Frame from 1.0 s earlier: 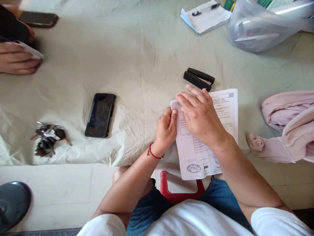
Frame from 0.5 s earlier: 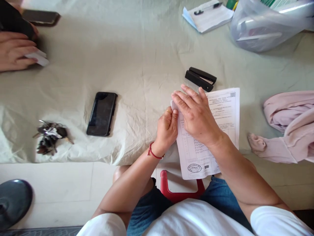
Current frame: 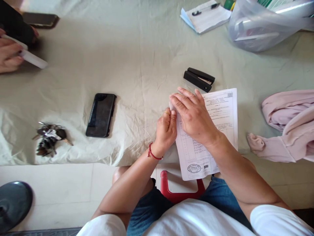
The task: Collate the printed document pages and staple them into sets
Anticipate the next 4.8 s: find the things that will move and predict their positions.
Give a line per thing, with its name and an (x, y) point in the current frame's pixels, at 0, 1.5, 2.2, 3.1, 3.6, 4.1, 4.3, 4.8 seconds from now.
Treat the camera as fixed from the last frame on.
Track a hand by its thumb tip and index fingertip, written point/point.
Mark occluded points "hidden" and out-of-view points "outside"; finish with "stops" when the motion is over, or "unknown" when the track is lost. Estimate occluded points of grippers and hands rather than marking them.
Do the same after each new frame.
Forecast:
black stapler: (199, 79) (188, 85) (179, 88) (182, 91) (183, 93) stops
stack of printed document pages: (207, 136) (193, 151) (189, 157) (189, 161) (184, 164) (186, 161) (188, 157) (185, 154)
left hand: (177, 110)/(173, 121) (181, 109)/(178, 120) (178, 112)/(171, 122) (177, 115)/(171, 119) (179, 121)/(170, 131) (185, 123)/(177, 133) (184, 122)/(178, 132) (176, 129)/(173, 138)
right hand: (177, 108)/(166, 100) (184, 91)/(187, 86) (178, 95)/(183, 83) unknown

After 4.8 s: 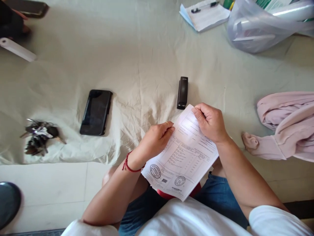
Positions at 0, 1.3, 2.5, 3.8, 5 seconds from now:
stack of printed document pages: (183, 152) (180, 152) (185, 157) (194, 145) (192, 149)
right hand: (192, 108)/(197, 118) (178, 116)/(172, 110) (183, 103)/(186, 111) (188, 87)/(188, 88) (169, 88)/(166, 81)

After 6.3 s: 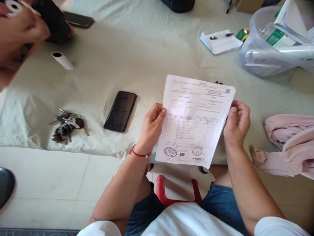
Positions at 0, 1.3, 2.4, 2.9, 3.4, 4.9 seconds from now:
stack of printed document pages: (194, 121) (202, 106) (191, 106) (195, 109) (214, 66) (191, 110)
left hand: (169, 108)/(165, 113) (171, 110)/(172, 111) unknown
right hand: (231, 110)/(229, 104) (222, 108)/(224, 106) (211, 112)/(212, 111) (214, 111)/(208, 111) (222, 107)/(219, 97) (216, 110)/(215, 113)

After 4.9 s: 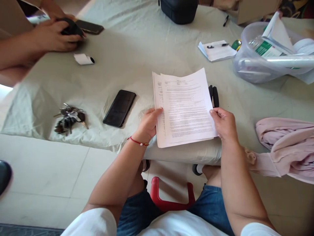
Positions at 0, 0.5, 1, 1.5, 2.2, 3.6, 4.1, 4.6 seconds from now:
stack of printed document pages: (185, 109) (188, 106) (187, 107) (188, 108) (204, 104) (191, 108) stops
right hand: (209, 111)/(209, 114) (213, 114)/(217, 114) (212, 117)/(217, 114) (208, 114)/(211, 111) (227, 110)/(231, 107) (209, 113)/(215, 110) (213, 111)/(219, 103) (211, 111)/(214, 107)

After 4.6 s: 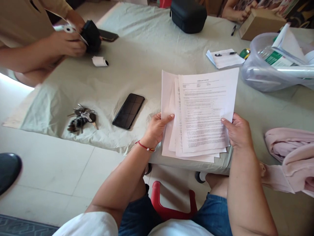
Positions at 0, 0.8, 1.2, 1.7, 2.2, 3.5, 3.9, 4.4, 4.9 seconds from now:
left hand: (177, 113)/(174, 114) (176, 111)/(174, 113) (176, 112)/(173, 114) (175, 113)/(174, 114) (177, 113)/(177, 117) (179, 115)/(177, 116) (180, 117)/(179, 117) (183, 117)/(180, 115) (173, 114)/(172, 112)
right hand: (219, 118)/(221, 114) (216, 118)/(218, 116) (213, 119)/(214, 117) (212, 119)/(215, 117) (215, 118)/(217, 115) (216, 118)/(218, 115) (217, 117)/(220, 114) (214, 118)/(217, 115) (217, 120)/(220, 117)

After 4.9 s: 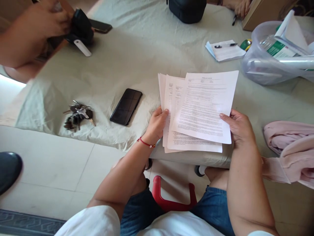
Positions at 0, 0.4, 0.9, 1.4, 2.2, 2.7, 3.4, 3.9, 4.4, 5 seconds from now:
stack of printed document pages: (199, 111) (197, 111) (197, 111) (191, 109) (212, 86) (215, 91) (224, 102) (222, 99) (216, 80) (195, 92)
left hand: (172, 109)/(171, 107) (174, 106)/(174, 106) (174, 105)/(175, 107) (179, 109)/(176, 106) (168, 101)/(171, 90) (180, 118)/(179, 104) (186, 122)/(184, 105) (184, 124)/(184, 109) (183, 113)/(179, 103) (169, 90)/(166, 103)
right hand: (217, 114)/(220, 111) (214, 114)/(216, 111) (216, 113)/(218, 112) (208, 114)/(213, 109) (232, 114)/(233, 104) (213, 122)/(218, 102) (205, 115)/(214, 96) (204, 117)/(212, 100) (206, 115)/(210, 100) (205, 113)/(202, 108)

